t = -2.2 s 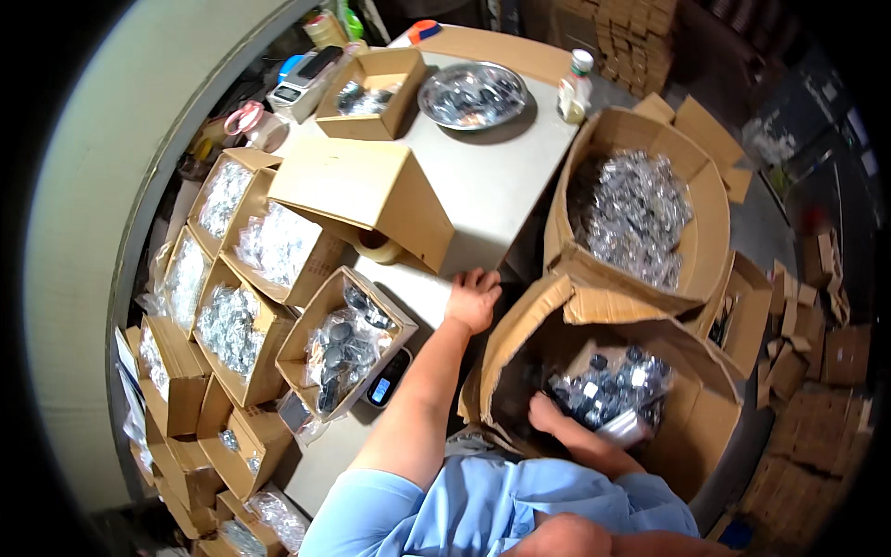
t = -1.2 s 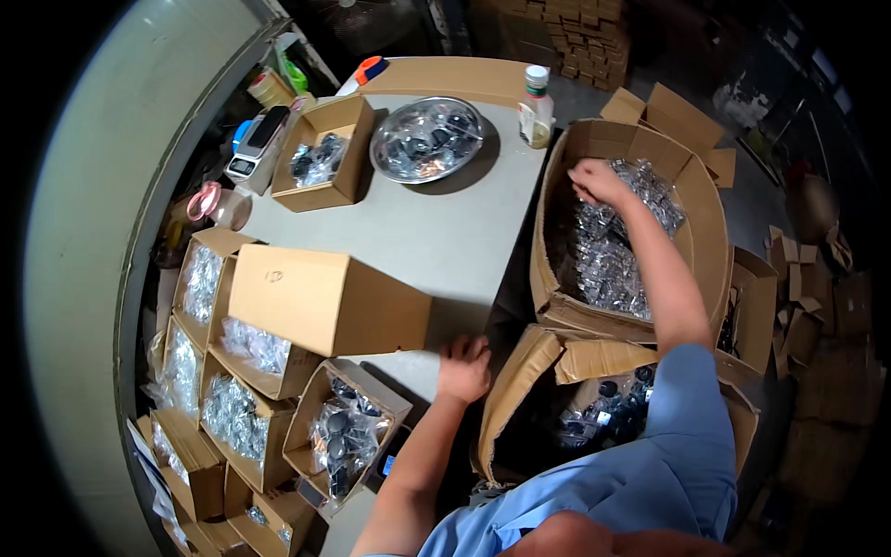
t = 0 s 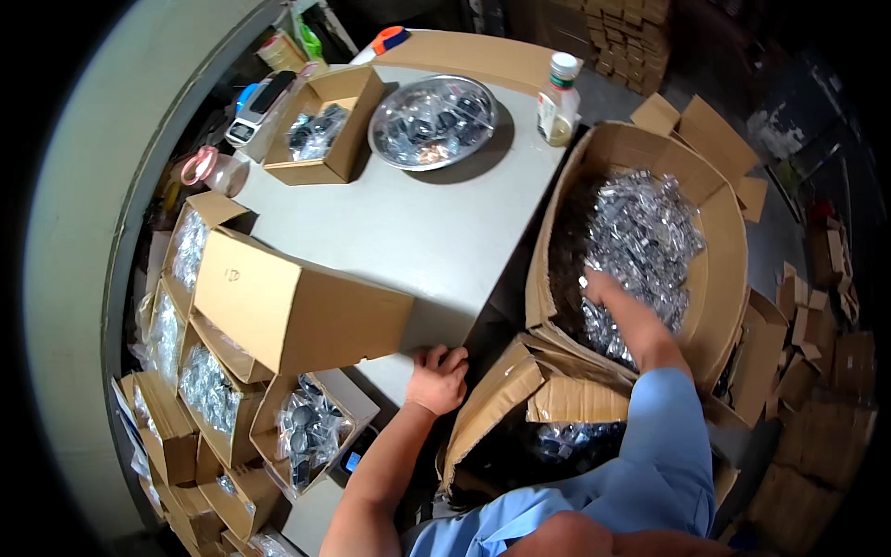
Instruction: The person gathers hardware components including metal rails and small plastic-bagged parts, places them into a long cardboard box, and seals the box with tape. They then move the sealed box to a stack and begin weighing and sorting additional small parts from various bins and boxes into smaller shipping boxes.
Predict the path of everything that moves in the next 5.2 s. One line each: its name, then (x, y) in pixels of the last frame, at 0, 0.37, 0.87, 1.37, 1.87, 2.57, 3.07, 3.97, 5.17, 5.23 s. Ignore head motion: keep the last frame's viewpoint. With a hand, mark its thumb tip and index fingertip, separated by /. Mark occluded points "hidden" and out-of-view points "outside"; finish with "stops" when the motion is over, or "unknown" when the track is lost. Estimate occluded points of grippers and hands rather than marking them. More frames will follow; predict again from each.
small open cardboard box of bagged parts: (312, 429) (312, 429) (312, 429) (312, 429) (312, 429) (312, 429) (311, 424) (507, 289) (591, 347) (591, 347)
clear bag of silver parts: hidden (589, 225) (348, 104) (333, 120) (333, 120) (333, 120) (333, 120) (333, 120) hidden hidden
clear bag of silver parts: hidden hidden hidden hidden hidden (449, 369) (330, 394) (530, 219) hidden hidden
left hand: (460, 382)/(462, 369) (463, 379)/(463, 367) (471, 380)/(471, 367) (469, 375)/(470, 362) (485, 373)/(486, 360) (479, 365)/(482, 353) (349, 497)/(329, 485) (479, 335)/(511, 316) outside outside
right hand: (583, 289)/(589, 274) (577, 199)/(580, 202) (369, 49)/(370, 53) (616, 260)/(621, 261) (646, 324)/(646, 300) (491, 346)/(481, 292) (370, 410)/(363, 377) outside outside outside

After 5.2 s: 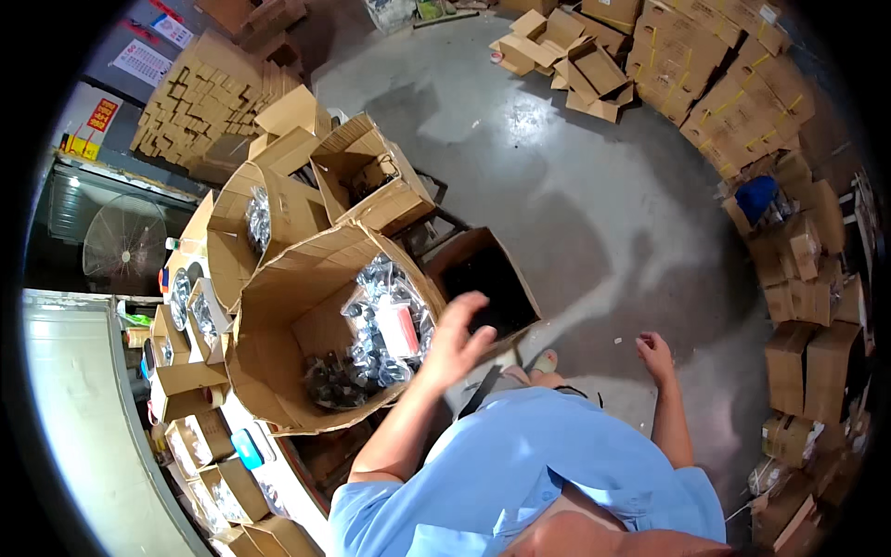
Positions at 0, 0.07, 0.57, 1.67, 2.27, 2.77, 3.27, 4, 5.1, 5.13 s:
bunch of black metal hooks: hidden hidden hidden hidden (497, 287) (489, 280) (510, 272) (502, 209) (455, 154) (454, 150)
left hand: (465, 325)/(454, 297) (510, 334)/(503, 308) (524, 321)/(517, 321) (506, 272)/(495, 273) (493, 278)/(494, 278) (488, 273)/(487, 273) (514, 262)/(513, 261) (512, 208)/(493, 200) (464, 149)/(464, 150) (463, 145)/(463, 145)
right hand: (636, 344)/(638, 340) (639, 338)/(642, 335) (648, 303)/(648, 302) (606, 256)/(607, 252) (603, 266)/(604, 260) (592, 263)/(593, 258) (510, 255)/(496, 255) (520, 183)/(515, 176) (465, 132)/(456, 137) (463, 128)/(454, 132)

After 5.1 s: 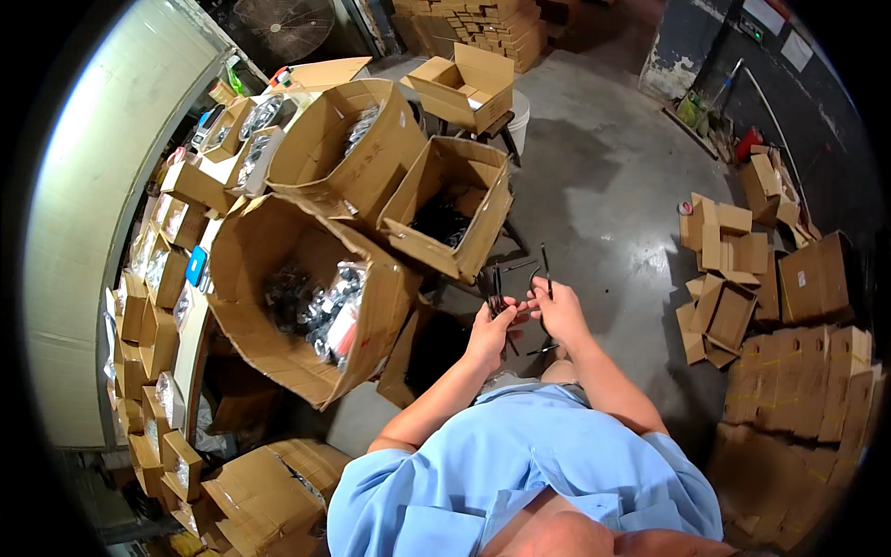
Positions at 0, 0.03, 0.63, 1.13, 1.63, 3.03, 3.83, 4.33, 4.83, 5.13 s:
bunch of black metal hooks: (507, 298) (513, 292) (487, 234) (418, 237) (418, 252) (403, 228) (406, 211) (385, 213) (391, 220) (395, 222)
small bunch of black metal hooks: hidden hidden hidden hidden hidden (444, 177) (414, 174) (420, 164) (437, 178) (439, 174)
left hand: (514, 307)/(515, 305) (521, 300)/(522, 298) (494, 232)/(494, 227) (419, 228)/(429, 235) (424, 243)/(433, 252) (419, 212)/(423, 221) (434, 194)/(424, 199) (404, 198)/(399, 211) (403, 202)/(402, 211) (403, 207)/(404, 213)
right hand: (538, 291)/(532, 281) (543, 285)/(538, 274) (501, 215)/(505, 206) (442, 200)/(452, 200) (441, 251)/(451, 247) (436, 179)/(436, 188) (419, 180)/(406, 191) (424, 174)/(423, 189) (451, 185)/(444, 193) (445, 181)/(439, 188)

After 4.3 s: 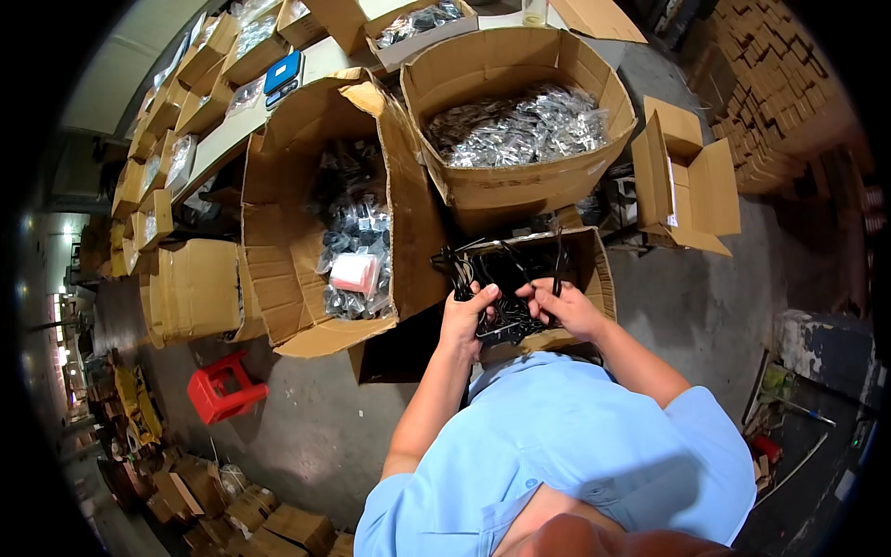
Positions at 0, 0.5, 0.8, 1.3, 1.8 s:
bunch of black metal hooks: (465, 278) (465, 287) (466, 290) (443, 312) (440, 336)
small bunch of black metal hooks: (548, 273) (543, 305) (548, 308) (552, 278) hidden
left hand: (496, 288)/(478, 293) (492, 285)/(483, 290) (488, 286)/(483, 292) (472, 317)/(454, 318) (467, 346)/(449, 348)
right hand: (536, 294)/(520, 297) (543, 328)/(529, 328) (543, 321)/(530, 323) (541, 285)/(538, 288) (512, 313)/(518, 309)

